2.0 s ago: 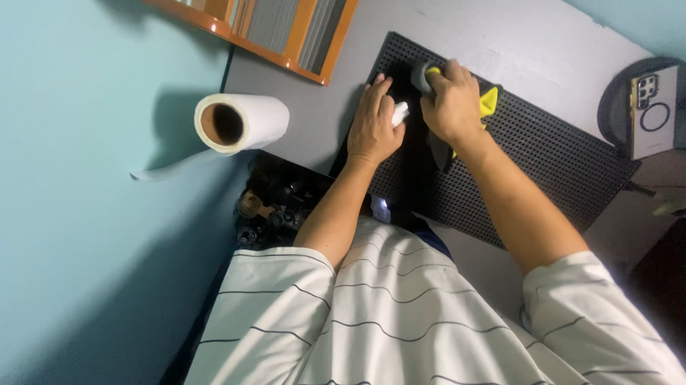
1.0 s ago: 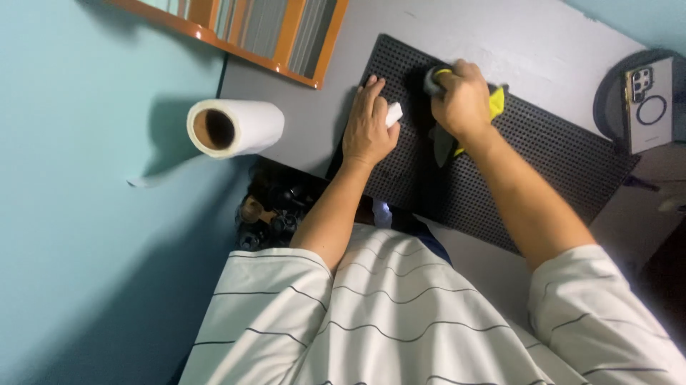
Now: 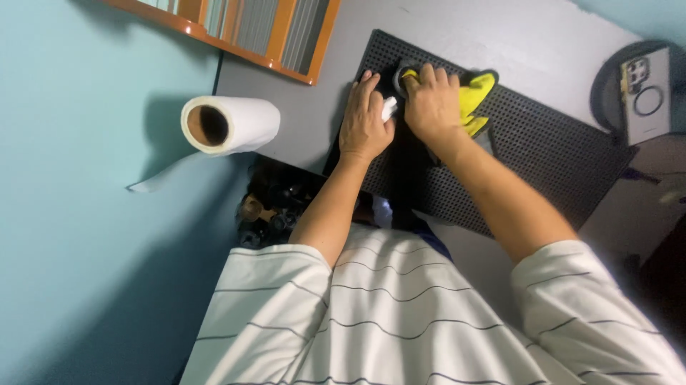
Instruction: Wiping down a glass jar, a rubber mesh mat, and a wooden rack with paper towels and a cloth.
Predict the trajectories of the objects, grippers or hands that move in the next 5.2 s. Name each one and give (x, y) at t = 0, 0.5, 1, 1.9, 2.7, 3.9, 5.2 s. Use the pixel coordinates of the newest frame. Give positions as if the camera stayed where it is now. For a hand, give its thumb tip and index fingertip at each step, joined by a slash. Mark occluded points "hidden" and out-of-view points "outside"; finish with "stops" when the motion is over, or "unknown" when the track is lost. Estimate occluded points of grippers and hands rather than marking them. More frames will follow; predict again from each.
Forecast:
yellow and gray cloth: (463, 101) (509, 134) (564, 157) (573, 143) (576, 195) (543, 191) (495, 214)
folded white paper towel: (389, 107) (388, 107) (386, 108) (389, 105) (454, 125) (406, 201) (394, 197)
left hand: (387, 108)/(381, 95) (384, 109)/(379, 103) (384, 110)/(381, 100) (384, 109)/(381, 98) (469, 156)/(448, 110) (405, 208)/(403, 177) (384, 207)/(391, 177)
right hand: (413, 93)/(411, 79) (475, 142)/(473, 126) (530, 143)/(529, 125) (548, 126)/(542, 109) (615, 171)/(613, 152) (499, 231)/(494, 213) (483, 239)/(474, 219)

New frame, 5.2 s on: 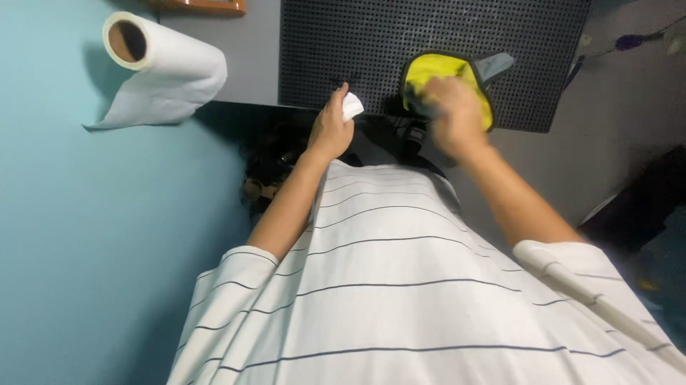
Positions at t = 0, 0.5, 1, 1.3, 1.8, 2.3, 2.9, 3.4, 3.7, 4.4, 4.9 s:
yellow and gray cloth: (448, 81) (534, 69) (449, 66) (494, 39) (470, 102) (495, 55) (403, 38) (396, 36) (392, 35) (364, 34) (426, 27)
folded white paper towel: (352, 106) (342, 104) (371, 120) (364, 116) (361, 112) (361, 112) (333, 127) (321, 103) (315, 101) (316, 103) (314, 96)
left hand: (346, 119)/(342, 85) (345, 112)/(338, 93) (364, 125)/(355, 94) (359, 121)/(349, 89) (355, 121)/(348, 88) (355, 119)/(348, 88) (333, 130)/(316, 104) (313, 111)/(297, 79) stops
right hand: (445, 114)/(429, 95) (594, 35)/(587, 26) (436, 133)/(417, 120) (518, 41)/(516, 35) (522, 81)/(520, 84) (446, 80)/(443, 57) (376, 86)/(355, 66) (366, 92)/(356, 82) (362, 93)/(357, 81) (343, 73)/(350, 73) (481, 2)/outside

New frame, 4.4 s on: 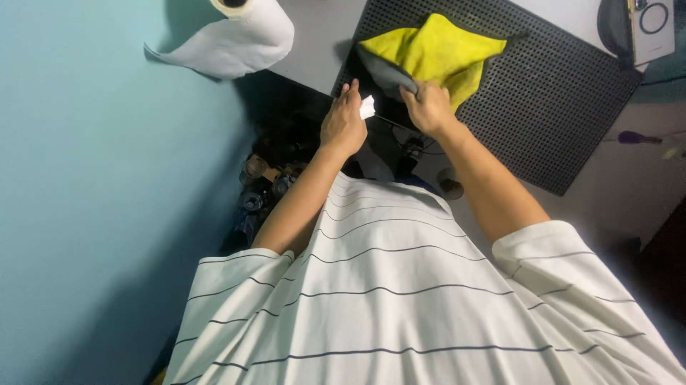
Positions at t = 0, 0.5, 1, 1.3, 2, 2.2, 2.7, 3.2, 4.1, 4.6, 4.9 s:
yellow and gray cloth: (434, 59) (490, 71) (512, 48) (486, 67) (477, 72) (484, 67) (483, 92) (463, 79) (451, 73) (469, 88) (486, 91)
left hand: (356, 112)/(353, 81) (359, 109)/(352, 78) (360, 111)/(350, 81) (364, 114)/(352, 81) (360, 110)/(354, 85) (359, 109)/(354, 84) (361, 109)/(351, 79) (361, 112)/(352, 83) (356, 112)/(356, 95) (357, 109)/(353, 89) (356, 111)/(353, 88)
right hand: (403, 88)/(407, 90) (548, 67)/(546, 62) (472, 63)/(467, 46) (423, 85)/(413, 75) (412, 96)/(411, 80) (432, 101)/(430, 84) (464, 82)/(462, 75) (383, 90)/(386, 82) (386, 87)/(380, 75) (409, 103)/(402, 93) (432, 94)/(428, 91)

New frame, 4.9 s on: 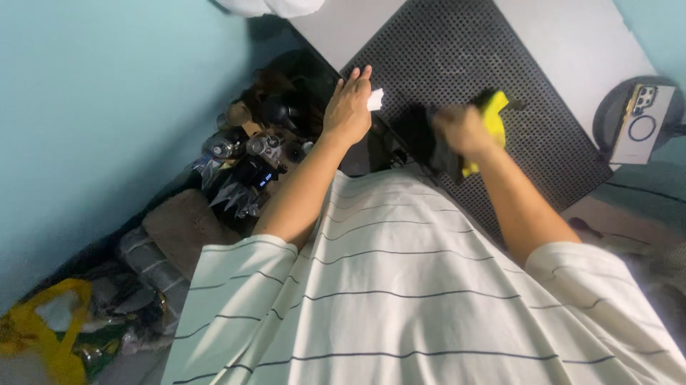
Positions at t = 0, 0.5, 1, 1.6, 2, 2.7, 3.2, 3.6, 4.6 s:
yellow and gray cloth: (485, 130) (462, 122) (471, 150) (462, 147) (450, 149) (460, 175) (456, 135) (444, 152) (453, 139)
left hand: (361, 99)/(367, 74) (359, 99)/(365, 80) (358, 99)/(364, 80) (366, 98)/(369, 79) (366, 96)/(369, 78) (373, 104)/(363, 65) stops
right hand: (436, 113)/(434, 109) (406, 106)/(404, 87) (431, 123)/(429, 110) (420, 123)/(417, 107) (432, 108)/(431, 104) (441, 146)/(441, 136) (405, 112)/(403, 95) (426, 115)/(427, 104) (397, 113)/(393, 93)

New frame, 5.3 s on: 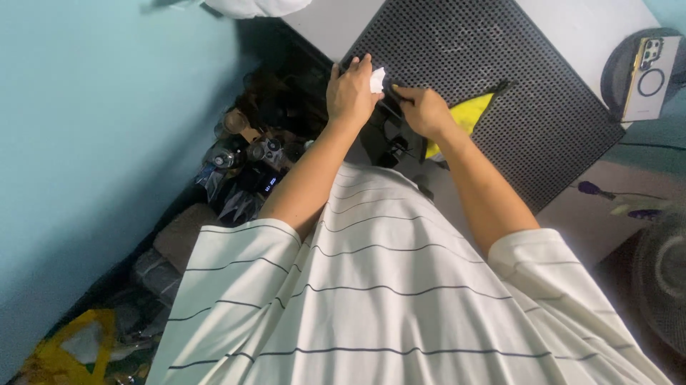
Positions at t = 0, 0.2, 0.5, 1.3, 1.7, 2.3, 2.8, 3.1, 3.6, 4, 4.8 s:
yellow and gray cloth: (461, 120) (473, 131) (466, 147) (476, 128) (478, 126) (473, 128) (446, 136) (470, 128) (463, 123) (448, 174) (554, 119)
folded white paper towel: (377, 80) (376, 82) (377, 78) (375, 80) (373, 79) (373, 78) (374, 80) (375, 77) (372, 79) (364, 65) (412, 77)
left hand: (378, 97)/(365, 56) (380, 97)/(365, 56) (380, 96)/(365, 55) (380, 97)/(365, 56) (379, 98)/(363, 56) (379, 95)/(365, 54) (380, 96)/(365, 55) (380, 97)/(366, 55) (378, 94)/(366, 54) (385, 74)/(360, 58) (417, 68)/(422, 55)
right hand: (402, 106)/(395, 89) (431, 126)/(419, 114) (440, 118)/(431, 105) (412, 118)/(410, 99) (413, 118)/(428, 107) (405, 121)/(408, 96) (437, 100)/(439, 105) (413, 115)/(417, 95) (413, 86)/(413, 70) (455, 158)/(450, 151) outside/(650, 101)

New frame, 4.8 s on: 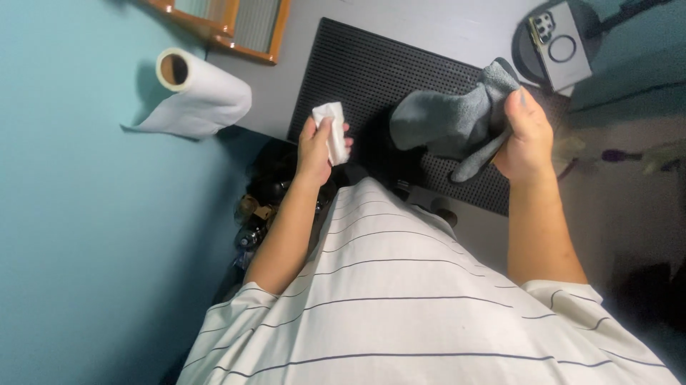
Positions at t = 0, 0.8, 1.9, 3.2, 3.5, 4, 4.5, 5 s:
yellow and gray cloth: (456, 120) (505, 158) (462, 34) (462, 34) hidden hidden hidden hidden
folded white paper towel: (332, 130) (442, 4) hidden hidden hidden hidden hidden hidden
black rubber mesh mat: (423, 112) (423, 112) (427, 119) (418, 216) (389, 295) outside outside outside
left hand: (331, 123)/(335, 112) (433, 19)/(390, 10) (315, 118)/(304, 108) (343, 306)/(334, 302) outside/(330, 384) outside outside outside
right hand: (523, 89)/(495, 84) (580, 151)/(550, 137) (504, 181)/(548, 179) (502, 178)/(497, 173) (410, 270)/(418, 258) outside outside (302, 380)/(294, 374)

